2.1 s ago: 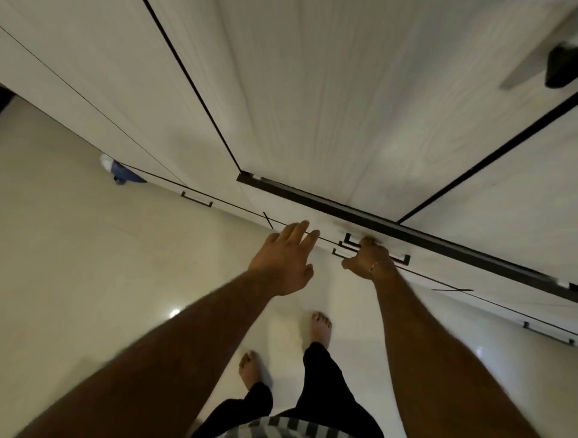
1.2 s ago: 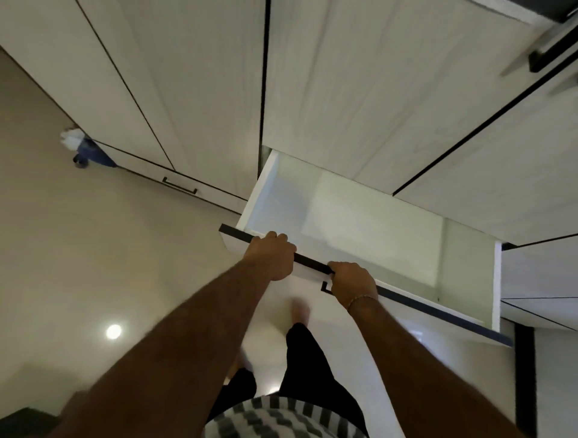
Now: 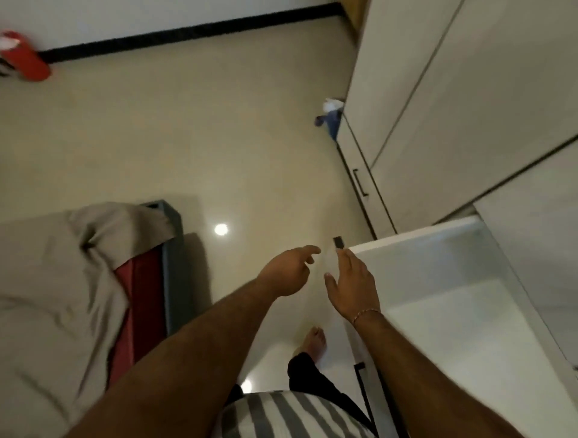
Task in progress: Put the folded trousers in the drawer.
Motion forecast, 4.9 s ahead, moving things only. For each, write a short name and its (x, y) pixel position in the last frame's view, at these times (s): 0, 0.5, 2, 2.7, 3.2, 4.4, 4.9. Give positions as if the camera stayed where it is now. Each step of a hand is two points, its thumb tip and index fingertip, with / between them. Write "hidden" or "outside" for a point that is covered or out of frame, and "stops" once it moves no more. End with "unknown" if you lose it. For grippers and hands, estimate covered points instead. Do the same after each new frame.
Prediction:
light grey folded trousers: hidden outside outside outside outside outside (131, 261)
medium grey folded trousers: hidden outside outside outside outside outside (132, 332)
grey folded trousers with dark waistband: hidden outside outside outside hidden outside (73, 335)
left hand: (300, 266)/(316, 250) (84, 333)/(86, 306) outside outside outside outside (98, 290)/(108, 273)
right hand: (328, 273)/(340, 250) (113, 317)/(110, 282) outside outside outside (11, 377)/(25, 342) (164, 306)/(186, 275)

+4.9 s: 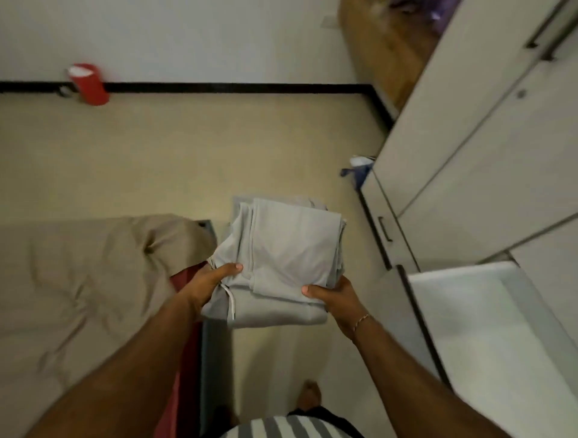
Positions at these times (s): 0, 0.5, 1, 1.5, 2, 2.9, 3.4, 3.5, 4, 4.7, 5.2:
light grey folded trousers: (287, 248) (532, 308) (556, 347) (493, 349) (499, 360) (496, 376) (496, 381) (502, 388) (496, 396) outside (545, 430)
medium grey folded trousers: (275, 310) (485, 337) outside (525, 326) (530, 335) (529, 359) (534, 371) (538, 374) (528, 382) outside (513, 421)
grey folded trousers with dark waistband: (217, 305) (450, 294) (497, 291) (487, 296) (489, 308) (489, 308) (489, 308) (489, 308) (489, 308) (495, 346) (501, 328)
left hand: (246, 269)/(241, 260) (477, 283)/(468, 275) (511, 306)/(505, 304) (476, 334)/(465, 303) (489, 340)/(477, 320) (484, 354)/(482, 334) (489, 360)/(503, 333) (498, 361)/(501, 336) (490, 366)/(495, 338) (497, 400)/(509, 371) (500, 366)/(516, 346)
right hand: (302, 292)/(309, 273) (520, 350)/(521, 344) (523, 370)/(536, 379) (495, 359)/(507, 383) (506, 373)/(514, 379) (506, 391)/(504, 397) (490, 401)/(500, 406) (498, 407)/(508, 408) (492, 416)/(500, 416) outside (536, 431)/outside

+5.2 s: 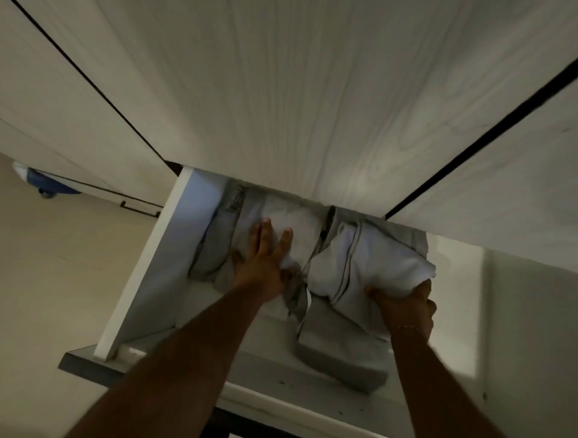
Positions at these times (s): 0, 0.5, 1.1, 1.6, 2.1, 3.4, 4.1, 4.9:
wide white drawer with black handle: (339, 321) (339, 321) (339, 321) (339, 321) (339, 321) (339, 321) (339, 321) (317, 423)
light grey folded trousers: (370, 271) (368, 248) (359, 286) (385, 314) (465, 340) (507, 348) (495, 353) (473, 424)
medium grey folded trousers: (343, 325) (336, 295) (350, 288) stops
grey folded trousers with dark waistband: (257, 239) (256, 221) (252, 253) stops
left hand: (297, 269)/(288, 230) (293, 258)/(288, 224) (278, 305)/(270, 276) (354, 300)/(352, 250) (447, 319)/(465, 274) (456, 301)/(452, 306) (434, 349)/(430, 325) outside/(220, 434)
right hand: (366, 290)/(424, 278) (379, 268)/(406, 260) (383, 285)/(428, 256) (401, 331)/(414, 321) (465, 372)/(473, 384) (519, 345)/(494, 317) (431, 392)/(464, 359) outside

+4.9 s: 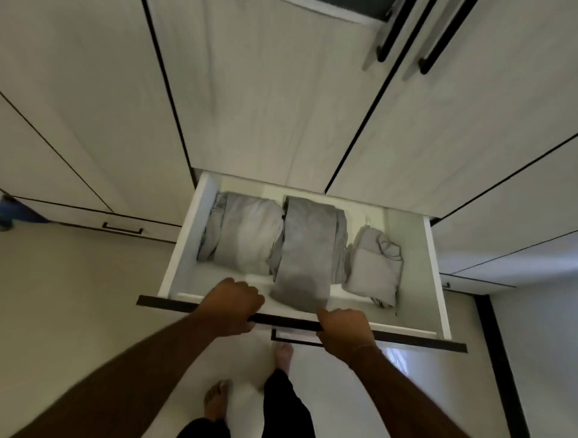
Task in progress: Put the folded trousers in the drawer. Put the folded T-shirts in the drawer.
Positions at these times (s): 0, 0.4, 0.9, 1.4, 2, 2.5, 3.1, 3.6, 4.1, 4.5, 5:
wide white drawer with black handle: (307, 266) (317, 244) (325, 220) (313, 212) (309, 208) (309, 208) (309, 208) (309, 208) (309, 208) hidden hidden
white drawer with wooden inner strip: hidden hidden (327, 210) (327, 210) (300, 231) (298, 245) (292, 279) (273, 294) (273, 294) (273, 294) hidden
left hand: (255, 321)/(251, 310) (244, 290)/(243, 289) (282, 226)/(262, 210) (287, 217)/(268, 194) (290, 253)/(291, 234) (284, 285)/(287, 281) (236, 344)/(232, 333) (217, 325)/(207, 297) outside outside unknown
right hand: (318, 331)/(321, 317) (324, 303)/(326, 296) (336, 256)/(333, 229) (326, 232)/(332, 210) (296, 258)/(301, 237) (284, 288)/(295, 284) (279, 357)/(290, 333) (250, 311)/(252, 283) outside/(114, 430) outside unknown

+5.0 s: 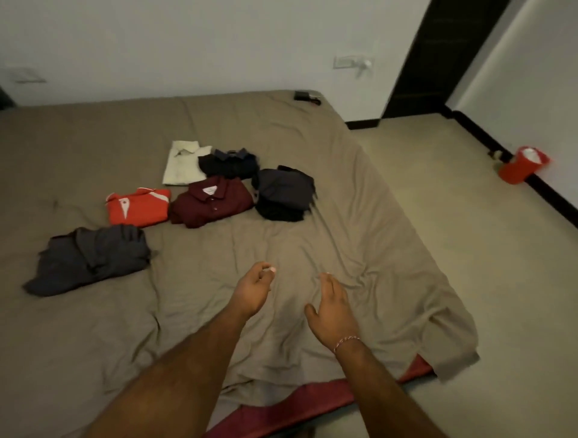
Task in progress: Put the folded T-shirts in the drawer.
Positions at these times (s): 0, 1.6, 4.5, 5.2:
charcoal folded garment: (284, 190) (280, 185) outside outside
black folded garment: (282, 212) (279, 209) outside outside
left hand: (272, 270)/(274, 270) (256, 182)/(256, 188) outside outside
right hand: (308, 303)/(325, 273) (275, 180)/(282, 172) outside outside

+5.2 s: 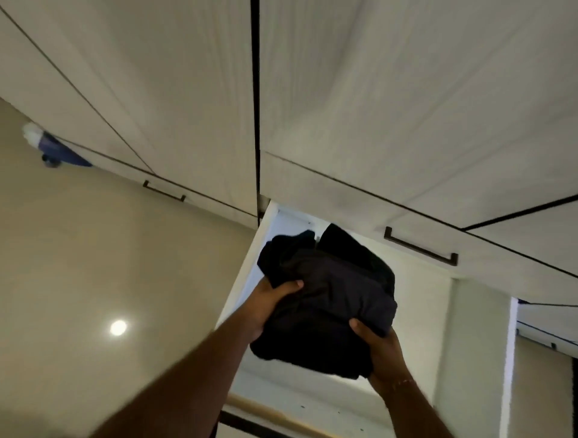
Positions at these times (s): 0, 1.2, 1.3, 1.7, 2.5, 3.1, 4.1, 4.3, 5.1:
charcoal folded garment: (334, 298) (327, 273) (333, 279) (413, 342) (438, 385) (404, 349) stops
black folded garment: (312, 348) (311, 240) (311, 240) (311, 240) (311, 240) (310, 269) (311, 263) (320, 258) (321, 332)
left hand: (306, 283)/(298, 269) (304, 292)/(298, 283) (309, 297)/(305, 286) (385, 350)/(378, 331) (360, 400)/(355, 390) (281, 295)/(256, 282) (284, 251)/(281, 251) (297, 247)/(296, 244) (287, 345)/(285, 332)
right hand: (350, 318)/(357, 308) (302, 310)/(311, 276) (319, 306)/(322, 277) (401, 368)/(399, 335) (405, 413)/(416, 388) (310, 301)/(325, 298) (331, 269)/(336, 273) (343, 257)/(345, 257) (329, 367)/(329, 352)

